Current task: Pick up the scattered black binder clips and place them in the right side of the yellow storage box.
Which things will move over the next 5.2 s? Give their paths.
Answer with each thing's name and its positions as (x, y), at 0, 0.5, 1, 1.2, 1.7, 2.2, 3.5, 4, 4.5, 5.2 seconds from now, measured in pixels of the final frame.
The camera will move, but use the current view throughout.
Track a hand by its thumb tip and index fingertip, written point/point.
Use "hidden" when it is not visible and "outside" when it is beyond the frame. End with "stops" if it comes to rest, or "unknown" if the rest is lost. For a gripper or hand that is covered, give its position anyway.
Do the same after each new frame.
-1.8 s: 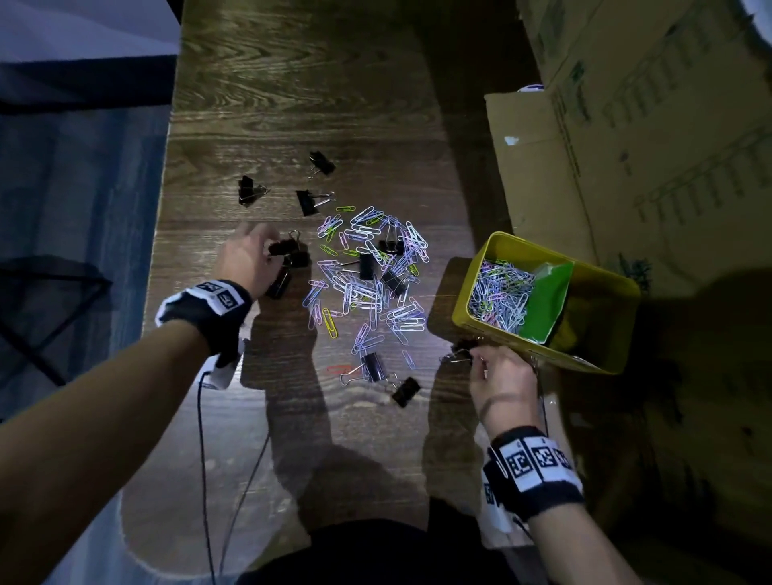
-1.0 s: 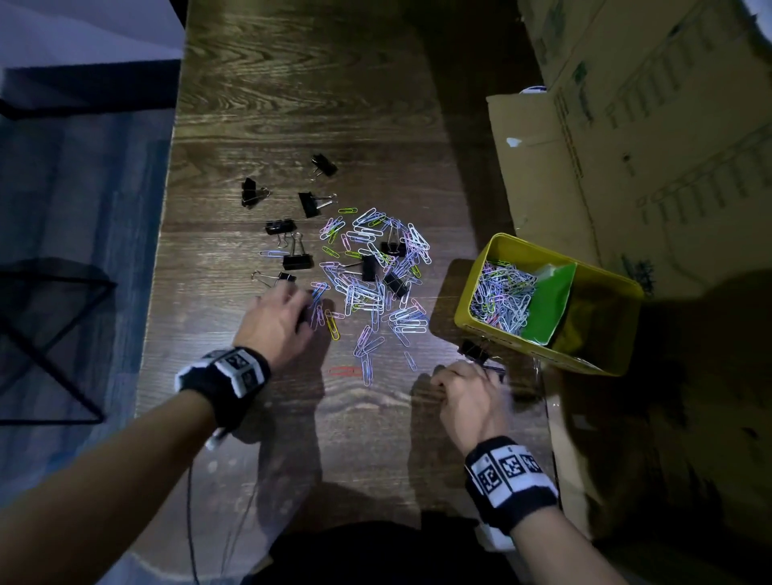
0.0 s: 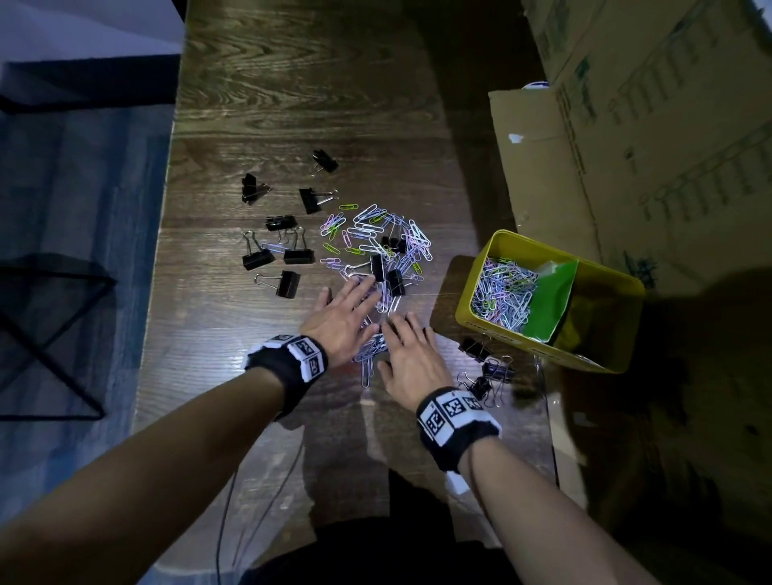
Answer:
black binder clip: (378, 268) (377, 273) (378, 315) (380, 309) (380, 309) (380, 309) (380, 309) (380, 309) (398, 293) (401, 294)
black binder clip: (396, 283) (396, 283) (396, 283) (396, 283) (396, 283) (396, 283) (396, 283) (396, 283) (411, 280) (416, 280)
bunch of colored paper clips: (374, 335) (367, 363) (366, 362) (361, 369) (368, 379) (362, 384) (521, 275) hidden hidden hidden
left hand: (377, 322)/(379, 287) (376, 314)/(379, 281) (348, 349)/(362, 312) (362, 329)/(370, 295) (362, 404)/(365, 356) (356, 389)/(363, 378) (514, 293)/(520, 287) (326, 302)/(349, 291) (331, 361)/(364, 333) (320, 409)/(326, 372)
right hand: (381, 357)/(385, 313) (384, 353)/(379, 309) (390, 384)/(383, 340) (370, 403)/(372, 354) (363, 417)/(385, 356) (386, 392)/(384, 381) (529, 281)/(533, 270) (448, 304)/(432, 280) (410, 348)/(394, 294) (363, 419)/(391, 351)

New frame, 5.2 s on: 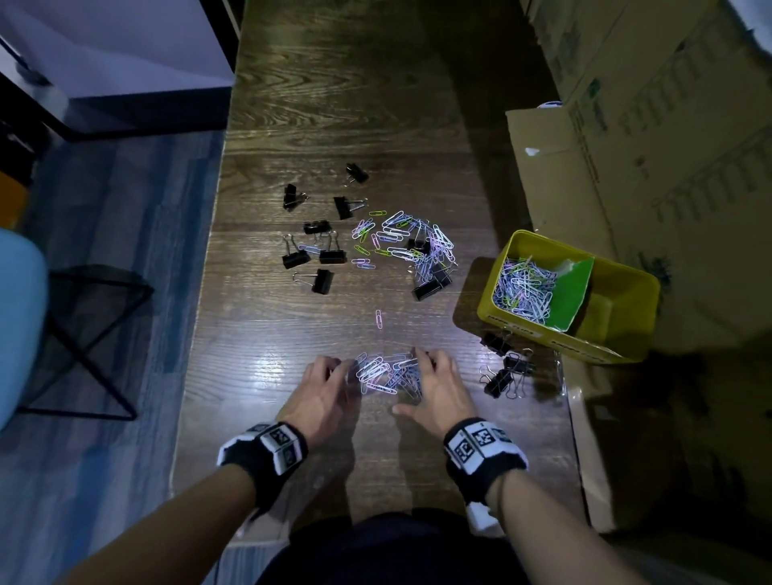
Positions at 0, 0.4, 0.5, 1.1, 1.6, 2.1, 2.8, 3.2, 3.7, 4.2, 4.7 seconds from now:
bunch of colored paper clips: (388, 375) (391, 375) (389, 374) (399, 374) (488, 312) (539, 274) hidden hidden hidden hidden hidden
small bunch of paper clips: hidden hidden hidden hidden (410, 377) (410, 377) (395, 372) (383, 373) (383, 381) (387, 380) (390, 371)
left hand: (350, 396)/(356, 361) (373, 372)/(390, 352) (375, 378)/(387, 353) (375, 370)/(387, 355) (437, 317)/(431, 320) (528, 276)/(535, 272) (380, 386)/(384, 350) (375, 363)/(388, 321) (376, 399)/(379, 359) (358, 400)/(364, 387) (362, 372)/(358, 362)
right hand: (391, 405)/(417, 343) (406, 388)/(398, 365) (407, 389)/(398, 371) (414, 381)/(406, 370) (481, 327)/(492, 303) (538, 279)/(547, 262) (423, 390)/(401, 360) (399, 386)/(382, 347) (396, 388)/(387, 359) (414, 383)/(405, 374) (404, 373)/(409, 376)

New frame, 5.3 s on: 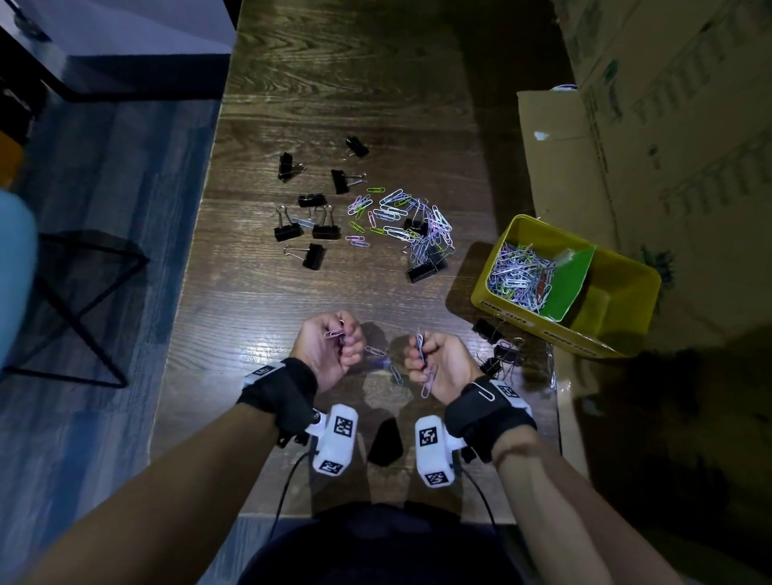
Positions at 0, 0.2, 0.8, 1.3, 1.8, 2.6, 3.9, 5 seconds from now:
black binder clip: (435, 261) (435, 261) (435, 261) (435, 261) (435, 261) (435, 261) hidden (451, 252)
black binder clip: (415, 226) (415, 226) (415, 226) (415, 226) (415, 226) (415, 226) (415, 226) (428, 171)
small bunch of paper clips: (379, 350) (382, 350) (372, 351) (385, 364) (356, 344) (404, 354) (561, 246) hidden
left hand: (341, 335)/(346, 334) (344, 318)/(351, 332) (383, 351)/(374, 349) (376, 368)/(375, 357) (359, 336)/(362, 340) (397, 343)/(373, 344) (553, 235)/(549, 262) (429, 173)/(433, 171)
right hand: (421, 352)/(411, 345) (418, 341)/(421, 346) (381, 369)/(404, 363) (394, 377)/(394, 375) (418, 377)/(411, 382) (421, 359)/(428, 370) (558, 237)/(541, 240) (410, 273)/(431, 256)

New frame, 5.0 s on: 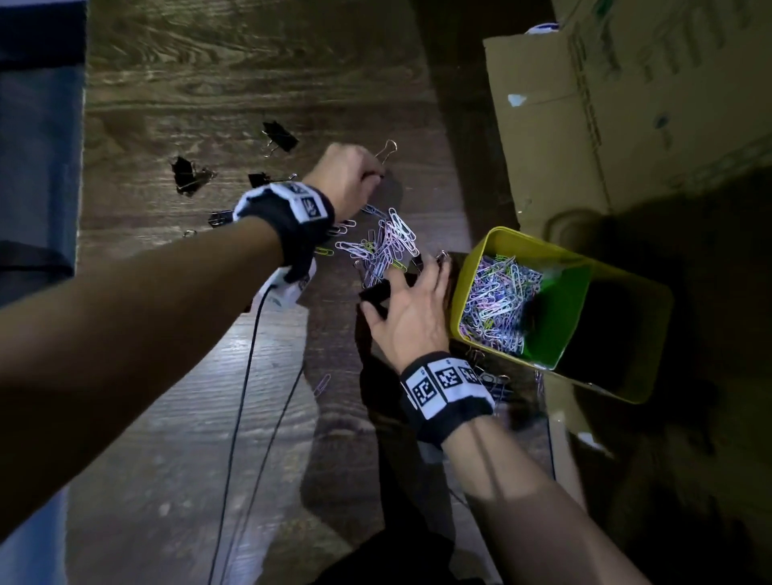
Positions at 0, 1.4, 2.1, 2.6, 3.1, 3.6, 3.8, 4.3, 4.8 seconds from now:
pile of colored paper clips: (380, 239) (380, 239) (347, 233) (363, 240) (360, 279) (343, 294) (337, 290) (343, 313) (339, 310)
left hand: (376, 171)/(381, 165) (254, 303)/(254, 263) (270, 272)/(268, 278) (334, 226)/(336, 188) (367, 234)/(377, 194) (330, 281)/(335, 238) (334, 295)/(311, 242) (327, 326)/(326, 305) (312, 323)/(315, 306)
right hand: (365, 306)/(390, 278) (314, 315)/(317, 304) (355, 297)/(391, 239) (363, 299)/(404, 212) (398, 332)/(411, 269) (338, 330)/(389, 242) (335, 333)/(373, 249) (350, 325)/(354, 300) (347, 310)/(358, 295)

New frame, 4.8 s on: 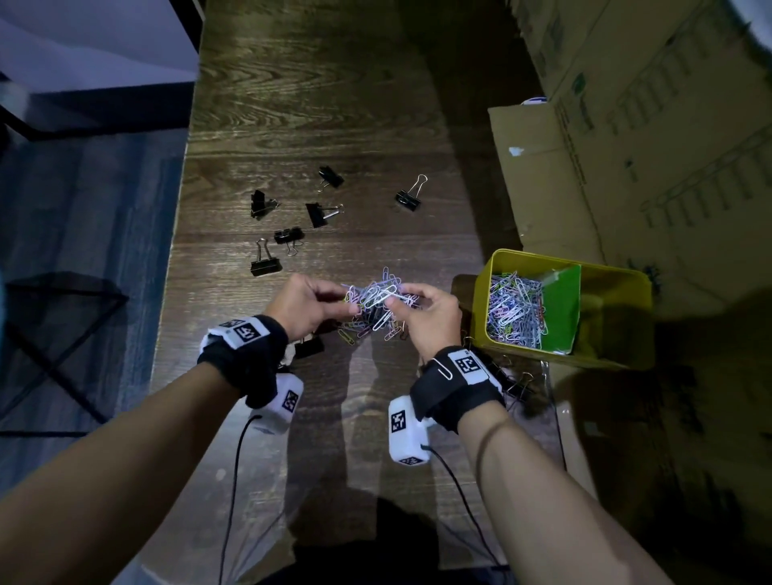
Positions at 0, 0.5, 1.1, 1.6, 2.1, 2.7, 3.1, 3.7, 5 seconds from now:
pile of colored paper clips: (378, 302) (502, 249) (515, 306) (515, 306) hidden hidden hidden hidden hidden
small bunch of paper clips: hidden (393, 317) (392, 320) (391, 322) (375, 327) (374, 330) (374, 335) (366, 341) (375, 350)
left hand: (357, 310)/(359, 298) (476, 265)/(482, 237) (502, 261)/(516, 260) (391, 312)/(391, 294) (317, 356)/(345, 315) (360, 347)/(380, 301) (361, 339)/(371, 326) (356, 333)/(360, 327) (413, 280)/(421, 276)
right hand: (384, 301)/(394, 288) (508, 263)/(533, 253) (541, 306)/(545, 273) (399, 344)/(399, 313) (431, 382)/(426, 340) (382, 354)/(386, 318) (398, 353)/(388, 347) (393, 351)/(390, 352) (503, 289)/(497, 274)

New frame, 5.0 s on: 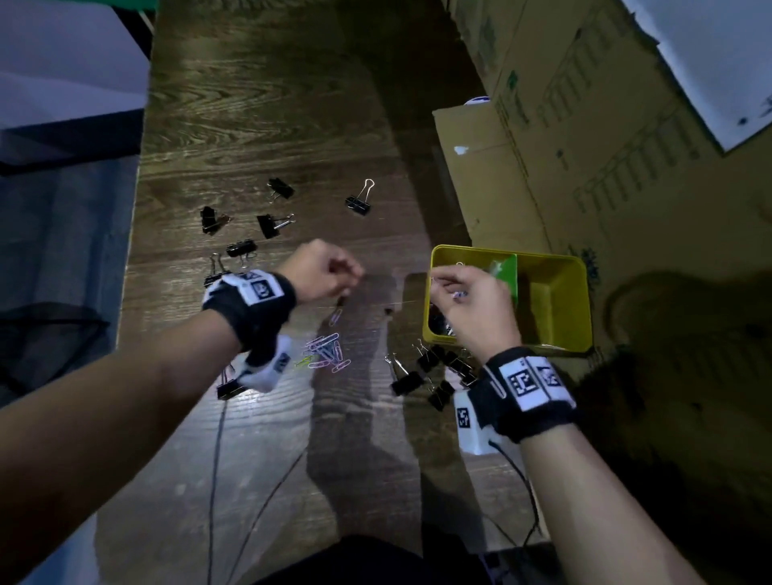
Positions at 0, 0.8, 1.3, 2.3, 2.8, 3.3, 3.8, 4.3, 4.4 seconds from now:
small bunch of paper clips: (323, 352) (331, 357) (326, 353) (325, 373) (327, 371) (325, 372) (323, 362) (328, 364) (329, 365)
left hand: (357, 281)/(365, 276) (312, 365)/(326, 349) (313, 353)/(320, 349) (287, 322)/(288, 351) (302, 369)/(301, 363) (285, 361)/(287, 359) (324, 335)/(311, 352) (319, 363)/(317, 365) (313, 361)/(312, 367)
right hand: (438, 283)/(432, 268) (343, 357)/(339, 347) (357, 351)/(352, 350) (340, 356)/(353, 361) (349, 366)/(354, 358) (335, 358)/(330, 352) (319, 379)/(339, 381) (334, 371)/(342, 377) (339, 365)/(342, 374)

